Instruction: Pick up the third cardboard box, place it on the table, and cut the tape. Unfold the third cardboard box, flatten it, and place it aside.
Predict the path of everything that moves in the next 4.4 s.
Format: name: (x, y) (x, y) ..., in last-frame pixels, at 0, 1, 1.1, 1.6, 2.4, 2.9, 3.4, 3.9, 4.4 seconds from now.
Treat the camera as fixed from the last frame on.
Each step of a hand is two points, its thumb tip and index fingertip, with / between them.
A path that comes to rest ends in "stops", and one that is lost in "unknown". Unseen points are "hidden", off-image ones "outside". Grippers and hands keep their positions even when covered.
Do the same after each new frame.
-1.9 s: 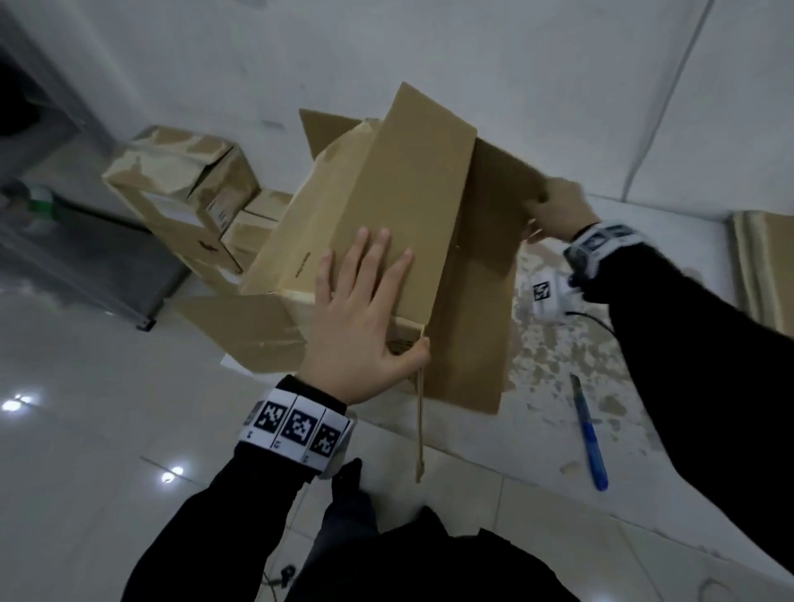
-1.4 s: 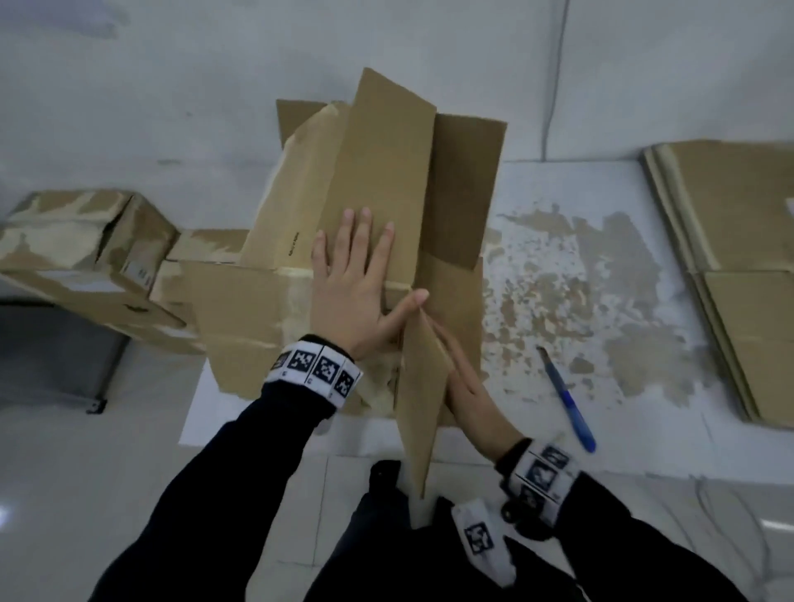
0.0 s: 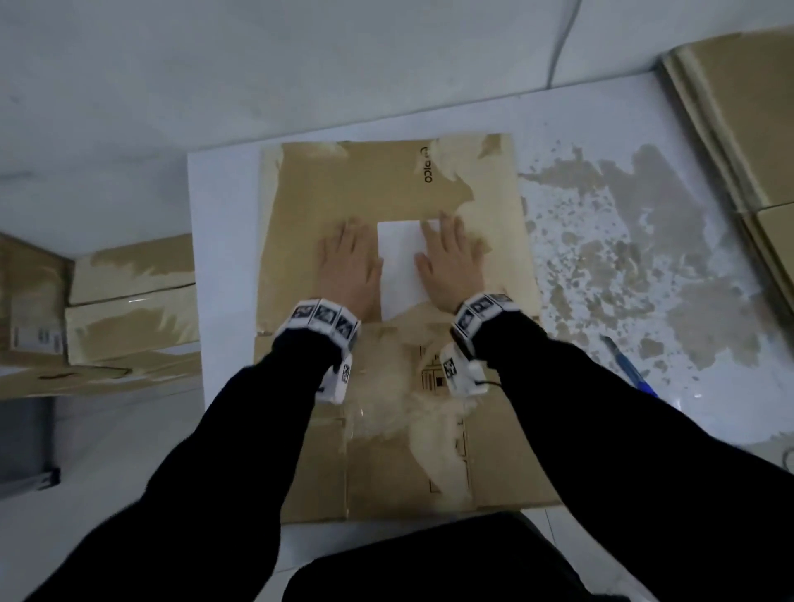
brown cardboard box with white label: (399, 323) (404, 339) (406, 344) (727, 235) outside outside outside stops
left hand: (374, 257)/(362, 227) (279, 299)/(254, 317) (279, 295)/(260, 315) (571, 195)/(580, 215) outside/(719, 164) outside/(729, 171) (639, 515)/(665, 521) outside outside
right hand: (419, 253)/(427, 223) (528, 295)/(528, 297) (529, 300)/(529, 291) outside outside outside (730, 380)/(724, 390) outside (304, 580)/(308, 584)

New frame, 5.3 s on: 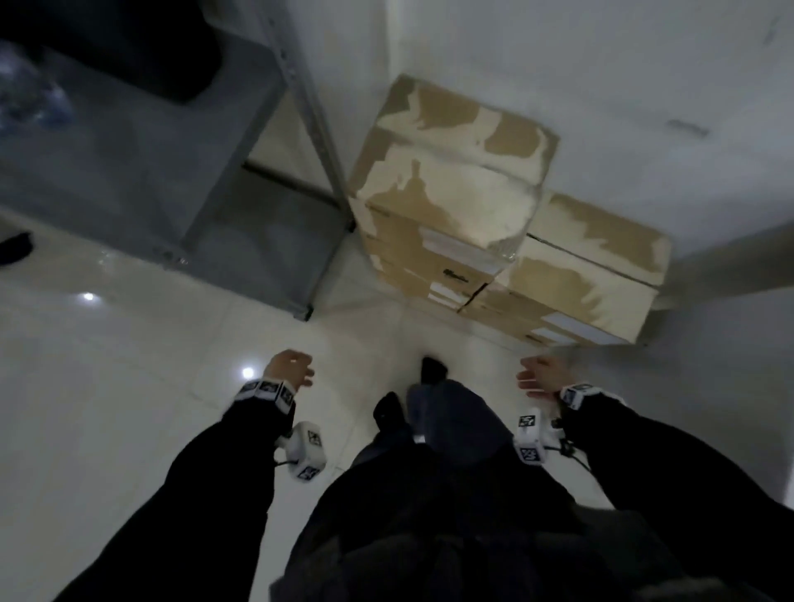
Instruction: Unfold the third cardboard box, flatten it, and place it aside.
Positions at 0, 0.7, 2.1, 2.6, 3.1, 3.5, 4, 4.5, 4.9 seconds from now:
taped cardboard box with torn surface: (449, 186) (449, 182) outside outside outside outside outside outside outside
left hand: (308, 359)/(310, 362) (412, 146)/(385, 148) outside outside outside outside outside outside outside
right hand: (523, 364)/(521, 366) (522, 185)/(527, 199) outside outside outside outside outside outside outside

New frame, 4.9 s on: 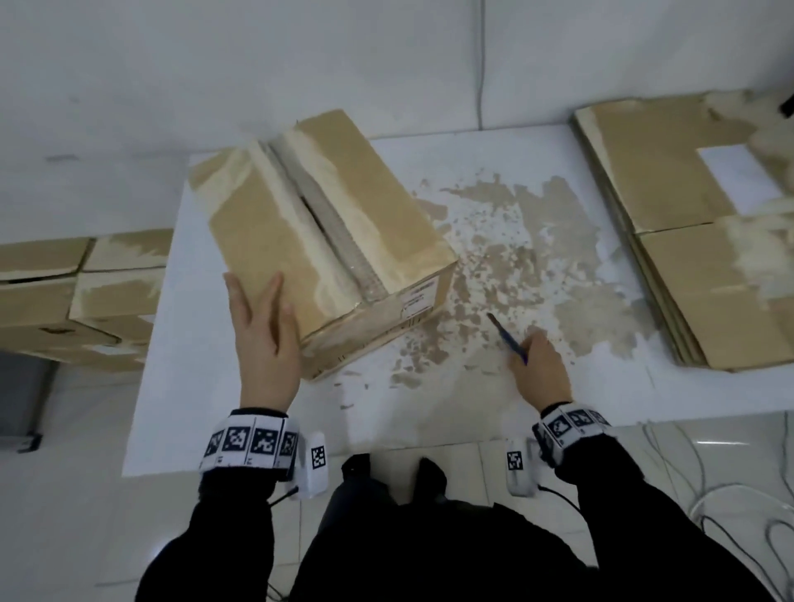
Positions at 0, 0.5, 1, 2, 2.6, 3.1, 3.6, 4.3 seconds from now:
taped cardboard box with torn surface: (325, 242) (303, 241) (278, 238) (282, 239) (305, 239) (302, 235) stops
blue utility knife: (510, 340) (255, 148) (258, 152) (282, 201) (339, 288) (364, 330) (358, 301) (369, 319)
left hand: (289, 301)/(280, 273) (270, 244)/(248, 204) (273, 246)/(250, 197) (271, 249)/(250, 199) (281, 248)/(249, 196) (309, 264)/(331, 250) (322, 261)/(326, 251) (322, 251)/(326, 244)
right hand: (512, 353)/(524, 352) (270, 156)/(281, 141) (285, 161)/(282, 153) (305, 195)/(300, 192) (381, 299)/(352, 265) (392, 343)/(379, 301) (384, 308)/(368, 280) (398, 328)/(377, 298)

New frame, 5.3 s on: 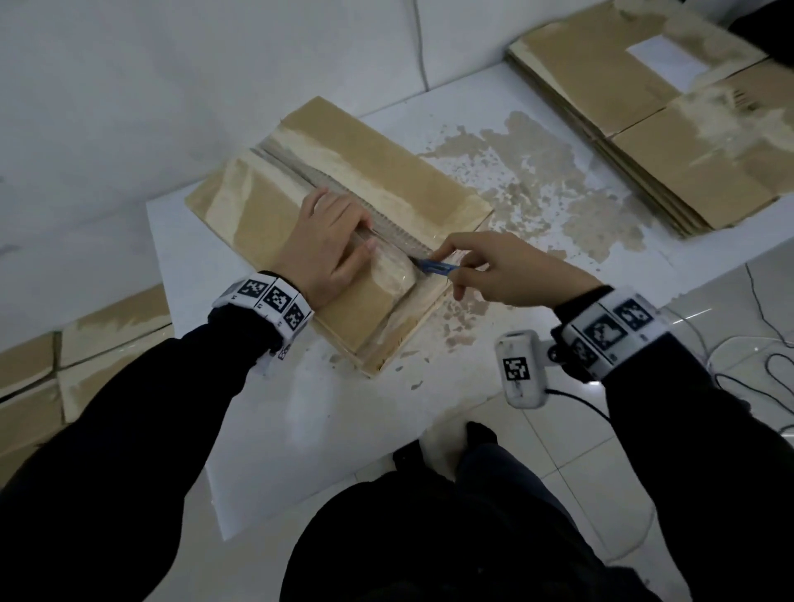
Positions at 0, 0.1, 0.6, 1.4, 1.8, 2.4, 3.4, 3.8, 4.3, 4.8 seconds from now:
taped cardboard box with torn surface: (341, 230) (342, 230) (349, 230) (351, 227) (352, 227) (363, 218) (425, 234) (380, 252) (384, 249) (386, 243)
blue utility knife: (435, 267) (440, 274) (451, 286) (444, 303) (467, 292) (480, 293) (528, 144) (509, 219) (532, 227) (524, 284)
left hand: (370, 232)/(363, 230) (366, 232)/(362, 231) (375, 231)/(367, 232) (378, 226)/(372, 227) (385, 234)/(370, 234) (396, 214)/(387, 240) (325, 219)/(344, 216) (461, 244)/(448, 237) (461, 233)/(443, 241) (452, 215)/(436, 231)
right hand: (450, 270)/(434, 267) (455, 274)/(437, 275) (459, 287)/(437, 280) (442, 304)/(426, 294) (468, 299)/(449, 281) (478, 298)/(453, 282) (529, 150)/(523, 161) (525, 221)/(508, 212) (541, 225)/(518, 220) (538, 271)/(518, 275)

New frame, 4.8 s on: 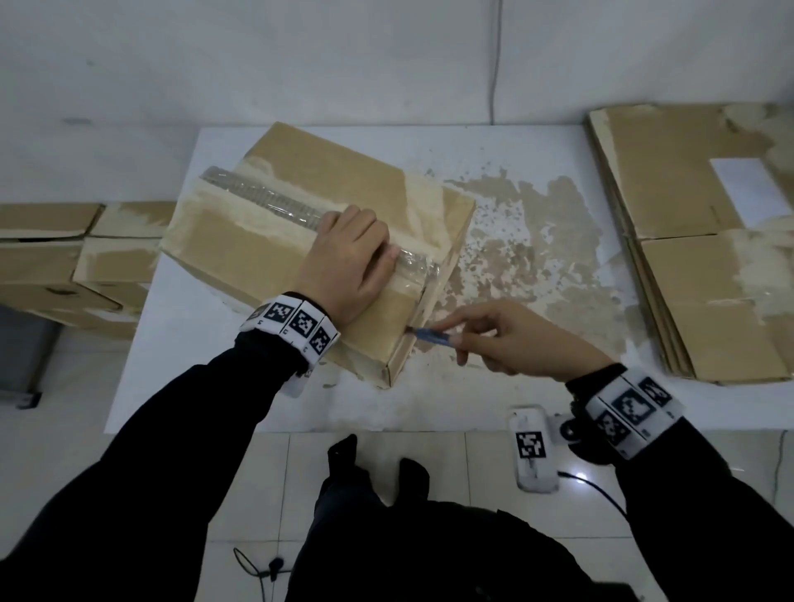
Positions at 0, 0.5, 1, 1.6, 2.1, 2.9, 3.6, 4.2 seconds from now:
taped cardboard box with torn surface: (323, 242) (326, 247) (325, 236) (331, 237) (334, 249) (319, 264) (304, 247) (331, 199)
blue utility knife: (433, 336) (462, 307) (474, 302) (464, 294) (520, 336) (533, 374) stops
left hand: (394, 243)/(380, 251) (399, 254)/(400, 270) (401, 231)/(397, 255) (400, 233)/(396, 258) (391, 223)/(386, 256) (294, 383)/(289, 310) (312, 352)/(282, 288) (180, 192)/(183, 165)
right hand: (454, 330)/(434, 325) (469, 315)/(454, 301) (478, 311)/(465, 295) (480, 330)/(464, 308) (528, 350)/(525, 342) (432, 147)/(443, 159) (443, 254)/(469, 290) (442, 270)/(440, 263)

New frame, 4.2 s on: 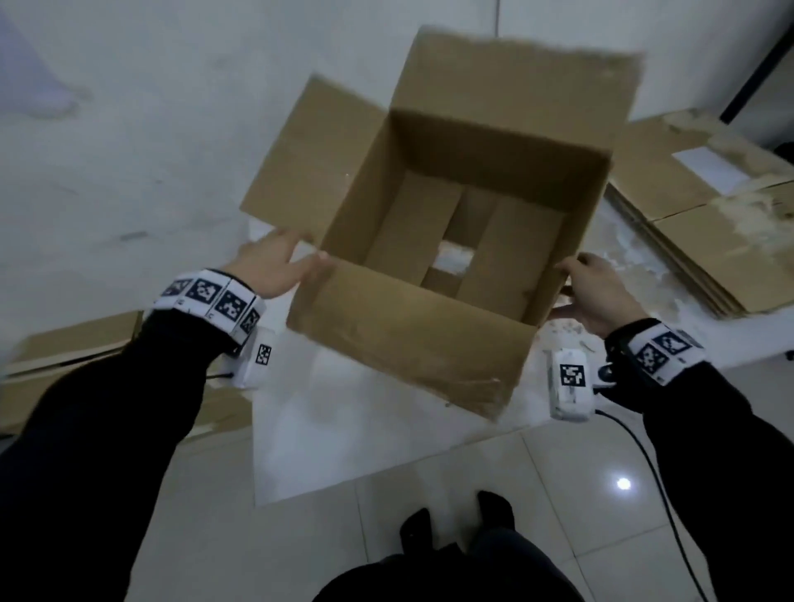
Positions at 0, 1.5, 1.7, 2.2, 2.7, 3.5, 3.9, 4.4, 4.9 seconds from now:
taped cardboard box with torn surface: (453, 230) (476, 232) (468, 246) (492, 258) (459, 263) (475, 242) (445, 283) (443, 283) (439, 293)
left hand: (331, 251)/(309, 234) (553, 184)/(534, 174) (552, 209)/(514, 211) (563, 275)/(497, 216) (558, 303)/(514, 242) (513, 292)/(489, 215) (483, 319)/(467, 262) (434, 344)/(397, 306) (427, 253)/(418, 234)
right hand: (555, 263)/(546, 261) (506, 233)/(497, 168) (573, 246)/(560, 236) (555, 232)/(536, 207) (539, 166)/(532, 160) (563, 254)/(567, 242) (533, 290)/(548, 263) (512, 313)/(514, 288) (430, 252)/(427, 234)

